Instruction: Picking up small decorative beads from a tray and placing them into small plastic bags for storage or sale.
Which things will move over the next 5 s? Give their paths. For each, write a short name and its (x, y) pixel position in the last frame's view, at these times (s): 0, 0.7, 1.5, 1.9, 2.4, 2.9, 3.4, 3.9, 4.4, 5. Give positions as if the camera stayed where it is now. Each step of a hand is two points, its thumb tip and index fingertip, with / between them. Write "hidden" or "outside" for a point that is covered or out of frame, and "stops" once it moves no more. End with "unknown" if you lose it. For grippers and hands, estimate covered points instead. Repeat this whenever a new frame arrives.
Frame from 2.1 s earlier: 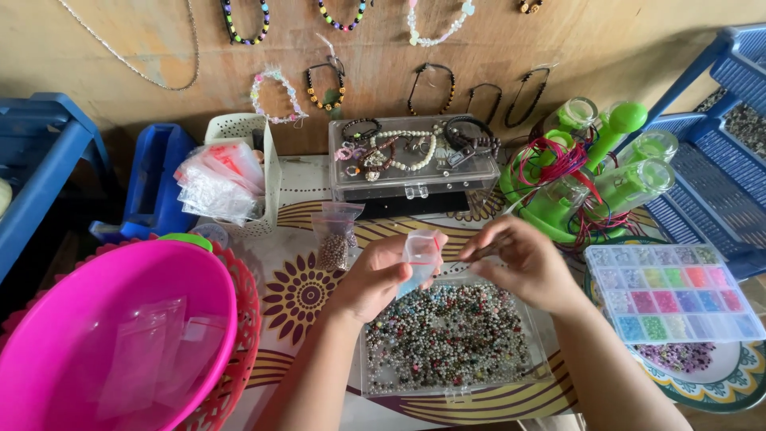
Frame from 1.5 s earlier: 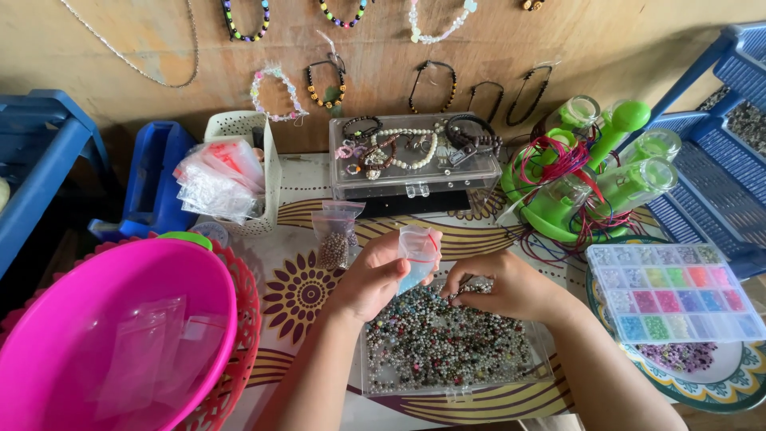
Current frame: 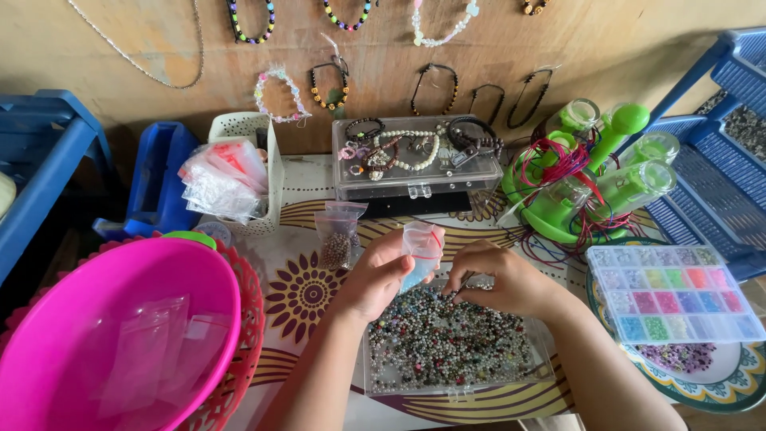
small zip bag of light blue beads: (420, 254) (423, 255) (424, 255) (439, 268) (366, 231) (374, 226) (369, 221) (378, 224) (414, 252) (378, 225)
dark metal tweezers: (461, 285) (469, 283) (448, 307) (504, 284) (433, 294) (424, 311) (390, 299) (414, 298) (460, 264) (405, 309)
left hand: (410, 258)/(439, 234) (414, 258)/(441, 237) (415, 260)/(442, 240) (445, 284)/(464, 257) (348, 231)/(379, 202) (361, 226)/(390, 203) (358, 215)/(380, 192) (367, 222)/(389, 201) (413, 269)/(432, 247) (366, 226)/(390, 204)
right hand: (450, 303)/(451, 290) (458, 302)/(462, 287) (444, 321)/(440, 311) (502, 296)/(518, 275) (427, 302)/(418, 305) (423, 317)/(410, 322) (380, 309)/(370, 305) (409, 305)/(393, 307) (480, 254)/(476, 253) (403, 317)/(385, 317)

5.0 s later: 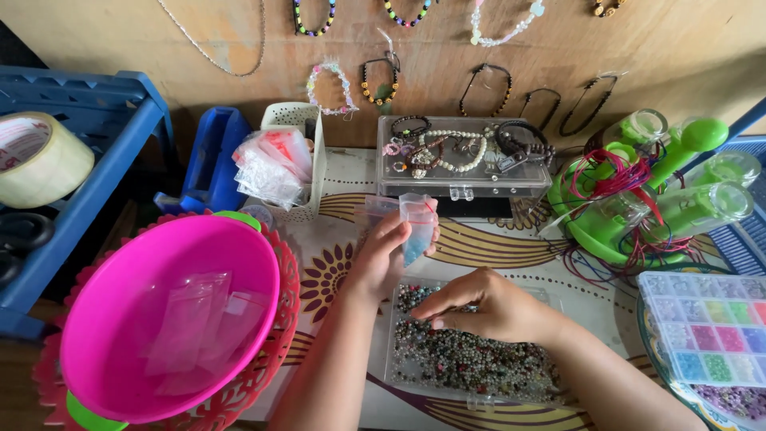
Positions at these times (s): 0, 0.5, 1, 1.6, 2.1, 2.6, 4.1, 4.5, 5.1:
small zip bag of light blue beads: (418, 226) (428, 233) (429, 235) (449, 246) (440, 240) (443, 241) (440, 241) (440, 242) (453, 244)
dark metal tweezers: (438, 314) (429, 309) (432, 307) (508, 235) (439, 307) (435, 311) (447, 293) (445, 290) (498, 237)
left hand: (406, 226)/(431, 206) (416, 232)/(445, 220) (422, 232)/(447, 218) (454, 261)/(466, 237) (444, 247)/(461, 225) (446, 249)/(464, 226) (444, 244)/(461, 226) (445, 245)/(459, 225) (459, 260)/(469, 233)
right hand: (435, 321)/(417, 319) (424, 316)/(408, 308) (430, 308)/(414, 303) (517, 239)/(510, 232) (437, 314)/(420, 305) (431, 316)/(416, 309) (436, 298)/(422, 290) (439, 294)/(426, 289) (514, 242)/(507, 238)

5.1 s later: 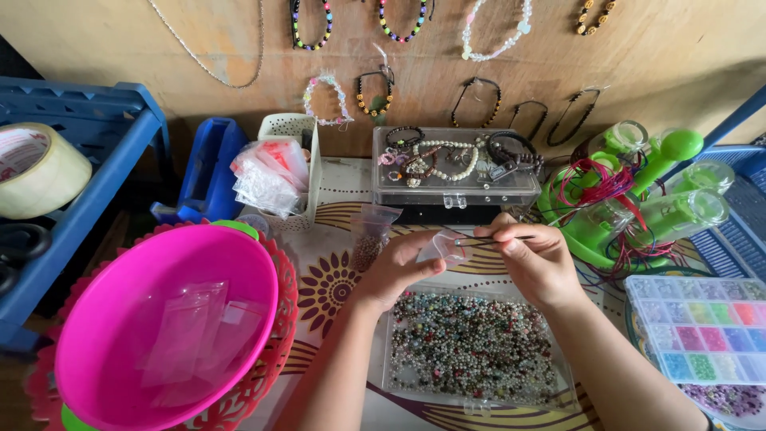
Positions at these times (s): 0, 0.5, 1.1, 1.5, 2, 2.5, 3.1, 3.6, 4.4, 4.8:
small zip bag of light blue beads: (445, 249) (428, 239) (433, 244) (441, 252) (444, 250) (444, 257) (442, 252) (447, 254) (448, 255) (459, 275)
dark metal tweezers: (488, 241) (441, 296) (454, 289) (494, 259) (461, 306) (497, 296) (475, 299) (479, 301) (482, 309) (512, 252)
left hand: (452, 264)/(460, 238) (427, 240)/(446, 223) (444, 251)/(453, 235) (448, 267)/(459, 237) (450, 267)/(461, 241) (454, 273)/(465, 241) (449, 267)/(461, 242) (450, 268)/(462, 239) (452, 273)/(464, 243) (464, 294)/(480, 260)
right hand: (503, 245)/(496, 242) (439, 297)/(430, 301) (467, 283)/(457, 291) (509, 257)/(508, 254) (452, 315)/(442, 321) (510, 280)/(513, 283) (472, 303)/(465, 309) (473, 307)/(470, 314) (476, 314)/(473, 324) (526, 248)/(530, 247)

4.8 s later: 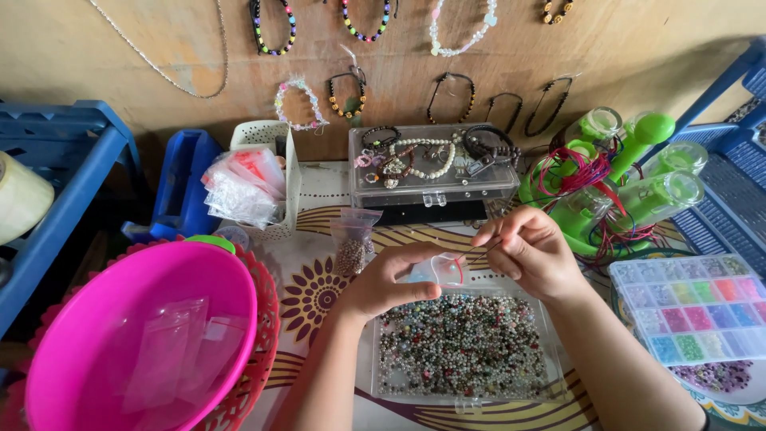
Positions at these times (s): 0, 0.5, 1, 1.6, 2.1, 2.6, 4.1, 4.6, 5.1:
small zip bag of light blue beads: (438, 272) (407, 247) (413, 249) (417, 250) (418, 250) (432, 268) (433, 258) (428, 252) (427, 253)
dark metal tweezers: (491, 244) (458, 291) (456, 299) (460, 296) (457, 304) (491, 288) (493, 264) (431, 305) (467, 268)
left hand: (444, 291)/(459, 255) (402, 254)/(426, 231) (408, 257)/(431, 235) (412, 261)/(433, 237) (411, 263)/(434, 240) (440, 289)/(456, 259) (436, 279)/(452, 249) (427, 268)/(445, 240) (430, 275)/(441, 242)
right hand: (505, 239)/(508, 239) (459, 309)/(454, 297) (449, 314)/(444, 305) (456, 313)/(456, 304) (449, 317)/(446, 312) (492, 296)/(501, 282) (486, 275)/(512, 270) (426, 310)/(432, 311) (470, 277)/(487, 272)

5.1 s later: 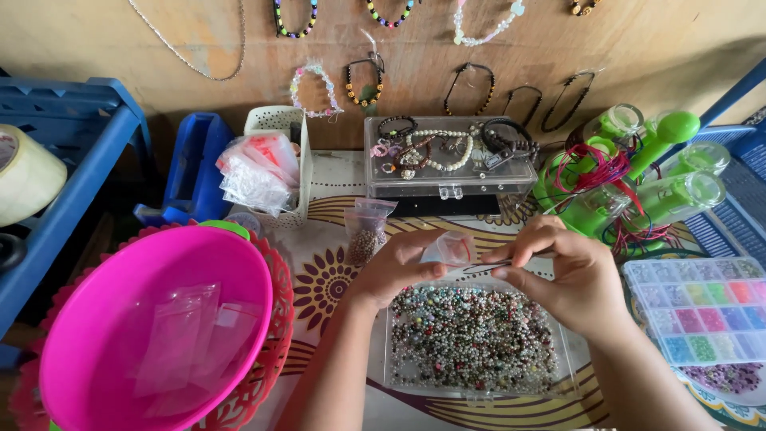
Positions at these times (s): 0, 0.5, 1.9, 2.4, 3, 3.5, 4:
small zip bag of light blue beads: (448, 250) (432, 240) (435, 239) (447, 251) (431, 250) (393, 280) (369, 342)
dark metal tweezers: (491, 266) (424, 307) (438, 291) (483, 269) (422, 291) (431, 289) (451, 301)
left hand: (452, 272)/(462, 239) (430, 255)/(449, 226) (432, 258)/(449, 224) (438, 271)/(457, 244) (424, 257)/(451, 228) (400, 296)/(404, 257) (383, 364)/(383, 313)
right hand: (494, 275)/(512, 270) (431, 310)/(422, 307) (445, 292)/(436, 289) (499, 265)/(491, 258) (430, 296)/(424, 290) (437, 294)/(425, 290) (451, 307)/(440, 291)

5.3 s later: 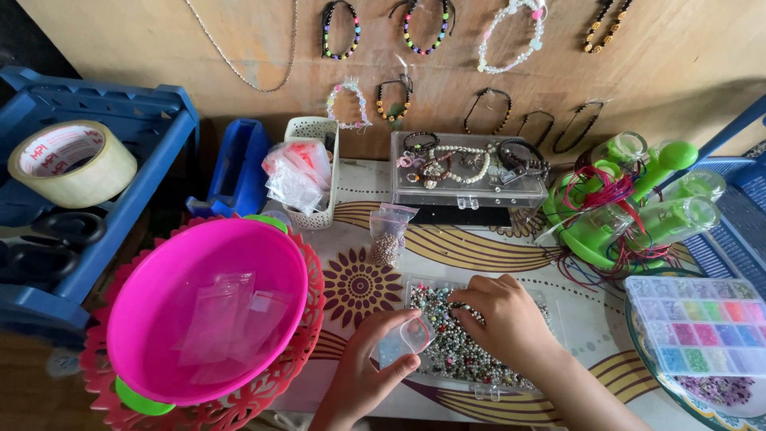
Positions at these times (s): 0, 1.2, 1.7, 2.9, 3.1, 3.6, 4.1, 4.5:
dark metal tweezers: (460, 306) (462, 320) (466, 318) (474, 312) (489, 296) (476, 331) (492, 356) (488, 353)
right hand: (455, 312)/(451, 299) (460, 324)/(457, 313) (465, 321)/(460, 310) (468, 323)/(462, 305) (487, 301)/(477, 289) (496, 328)/(482, 327) (497, 359)/(490, 351) (492, 354)/(485, 346)

